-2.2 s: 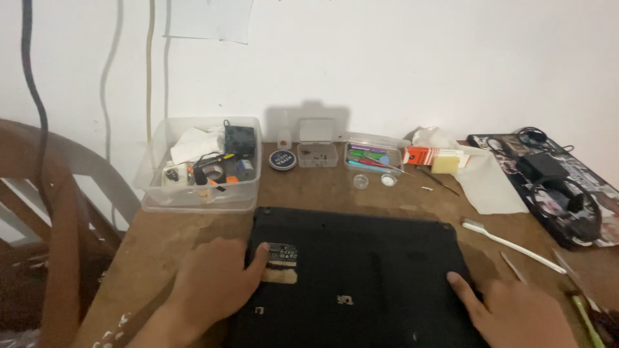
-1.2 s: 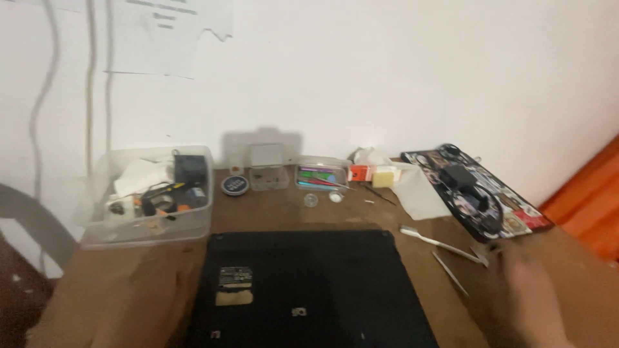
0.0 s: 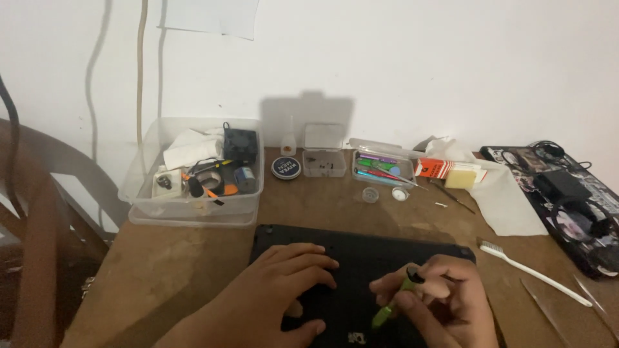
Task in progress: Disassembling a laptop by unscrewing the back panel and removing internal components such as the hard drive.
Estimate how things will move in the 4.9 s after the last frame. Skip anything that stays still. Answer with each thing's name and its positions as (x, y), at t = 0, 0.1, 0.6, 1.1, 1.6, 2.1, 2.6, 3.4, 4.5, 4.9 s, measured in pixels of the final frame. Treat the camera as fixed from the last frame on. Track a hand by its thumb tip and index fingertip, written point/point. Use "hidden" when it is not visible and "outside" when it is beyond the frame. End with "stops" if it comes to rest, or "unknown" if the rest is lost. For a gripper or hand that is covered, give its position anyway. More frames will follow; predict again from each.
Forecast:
green screwdriver: (397, 300) (395, 301) (387, 312) (399, 332) (387, 321) (373, 331) (374, 322) (377, 318) (375, 313) (373, 310)
right hand: (402, 294)/(423, 278) (400, 297)/(417, 279) (395, 310)/(410, 283) outside/(412, 300) (365, 340)/(407, 288) (366, 338)/(375, 341) (379, 334)/(374, 317) (378, 334)/(378, 288) (380, 323)/(372, 275) (368, 332)/(373, 275)

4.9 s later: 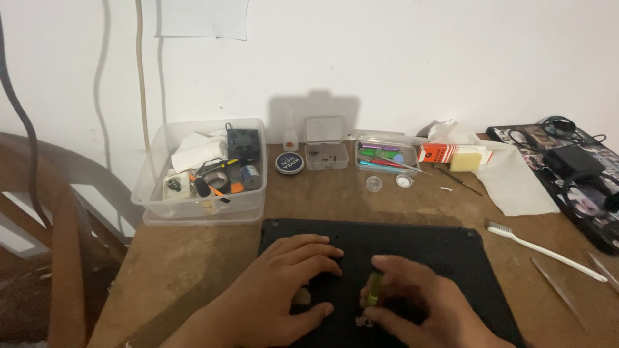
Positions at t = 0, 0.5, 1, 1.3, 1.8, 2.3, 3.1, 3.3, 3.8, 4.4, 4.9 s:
green screwdriver: (373, 291) (375, 293) (375, 292) (383, 282) (398, 257) (482, 198) (475, 198) (459, 202) (409, 209) (473, 225) (487, 206)
left hand: (329, 311)/(338, 278) (329, 311)/(338, 278) (330, 310)/(339, 279) (329, 311)/(338, 279) (362, 331)/(352, 290) (368, 239)/(358, 243) (368, 176)/(368, 177) (364, 180)/(361, 186) (335, 252)/(335, 246) (354, 278)/(356, 263) (352, 276)/(353, 262)
right hand: (374, 314)/(376, 259) (375, 327)/(378, 260) (376, 317)/(378, 258) (384, 311)/(392, 245) (392, 288)/(419, 215) (468, 212)/(526, 169) (464, 206)/(506, 172) (443, 220)/(490, 171) (391, 237)/(408, 182) (456, 247)/(486, 200) (472, 227)/(511, 178)

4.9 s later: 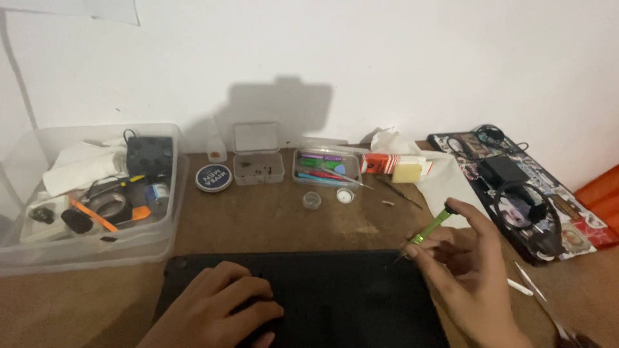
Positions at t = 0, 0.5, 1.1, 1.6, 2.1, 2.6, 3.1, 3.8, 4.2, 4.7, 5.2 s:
black laptop: (305, 303) (305, 303) (305, 303) (305, 303) (305, 303) (305, 303) (305, 303) (312, 305) (300, 303) (300, 307) (293, 308)
green screwdriver: (427, 232) (420, 242) (479, 259) (400, 257) (408, 249) (417, 246) (426, 232) (431, 227) (419, 227) (363, 219) (346, 212)
long black laptop battery: hidden hidden hidden hidden hidden hidden (310, 260) (310, 260) (310, 260) (303, 259) (294, 252)
left hand: (277, 327)/(280, 308) (272, 327)/(281, 309) (271, 333)/(282, 309) (250, 334)/(266, 291) (248, 317)/(268, 277) (251, 309)/(261, 281) (248, 305)/(252, 287) (198, 280)/(232, 274) (193, 275)/(229, 271) (191, 278)/(218, 279) (193, 277)/(210, 280)
right hand: (412, 255)/(450, 202) (407, 264)/(439, 201) (461, 275)/(500, 207) (399, 296)/(390, 292) (404, 290)/(398, 285) (411, 286)/(424, 293) (427, 267)/(413, 262) (402, 251)/(401, 244) (376, 271)/(395, 248) (347, 268)/(351, 247) (333, 255)/(348, 253)

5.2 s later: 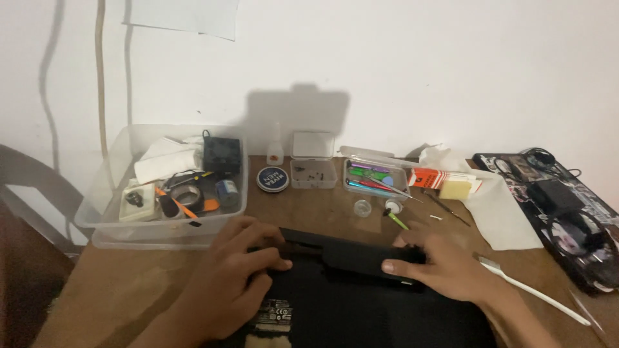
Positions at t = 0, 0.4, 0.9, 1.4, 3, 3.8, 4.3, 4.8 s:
black laptop: (353, 307) (356, 309) (370, 312) (371, 310) (384, 342) (385, 338) (368, 329) (371, 329)
green screwdriver: (399, 222) (400, 221) (441, 211) hidden hidden outside (406, 268) outside
long black laptop battery: (353, 255) (354, 252) (391, 211) outside (603, 238) outside hidden hidden
left hand: (266, 268)/(281, 273) (261, 276)/(287, 272) (265, 270)/(284, 249) (266, 267)/(285, 253) (265, 260)/(280, 246) (273, 256)/(289, 245) (280, 250)/(280, 251) (279, 238)/(270, 256)
right hand: (385, 262)/(399, 262) (385, 278)/(391, 259) (433, 242)/(425, 247) outside outside/(616, 279) (529, 216)/(565, 180) (390, 288)/(414, 231) outside/(407, 308)

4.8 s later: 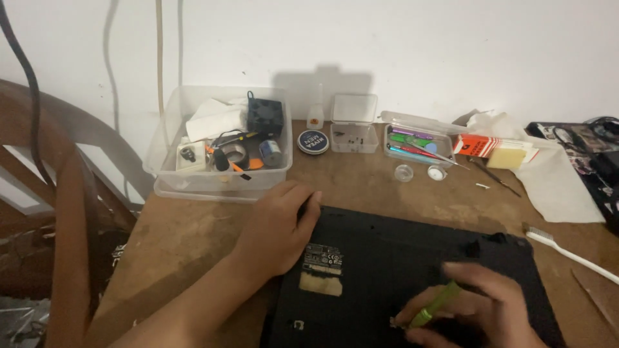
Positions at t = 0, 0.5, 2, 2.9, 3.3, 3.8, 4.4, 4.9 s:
green screwdriver: (433, 306) (430, 324) (423, 340) (410, 332) (409, 331) (407, 330) (415, 323) (411, 330)
left hand: (319, 195)/(308, 213) (322, 195)/(313, 211) (324, 195)/(320, 203) (323, 195)/(314, 211) (323, 196)/(315, 210) (324, 197)/(316, 210) (325, 198)/(318, 207) (324, 200)/(320, 206)
right hand: (411, 341)/(450, 268) outside/(437, 300) outside/(426, 327) (422, 312)/(412, 313) (434, 328)/(403, 318) (410, 315)/(390, 321) (419, 320)/(411, 311) (407, 335)/(391, 322)

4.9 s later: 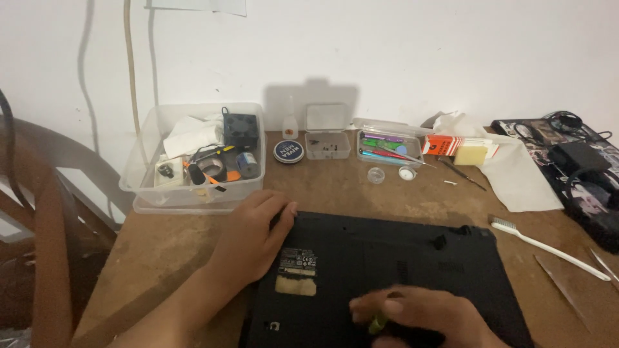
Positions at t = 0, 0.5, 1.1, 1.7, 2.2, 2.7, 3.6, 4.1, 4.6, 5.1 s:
green screwdriver: (379, 321) (396, 292) (426, 267) (439, 253) (436, 253) (435, 253) (436, 255) (440, 251) stops
left hand: (293, 206)/(292, 211) (315, 228)/(305, 227) (372, 337)/(370, 333) (370, 341)/(371, 332) (374, 345)/(361, 320) (367, 337)/(365, 329) (377, 335)/(360, 319) (384, 324)/(361, 325) (378, 335)/(359, 320) (373, 330)/(365, 317)
right hand: (376, 326)/(360, 315) (394, 315)/(412, 260) (416, 287)/(454, 234) (434, 266)/(471, 218) (430, 266)/(467, 215) (430, 266)/(465, 214) (431, 267)/(466, 216) (433, 265)/(468, 214) (432, 263)/(468, 211) (435, 259)/(470, 209)

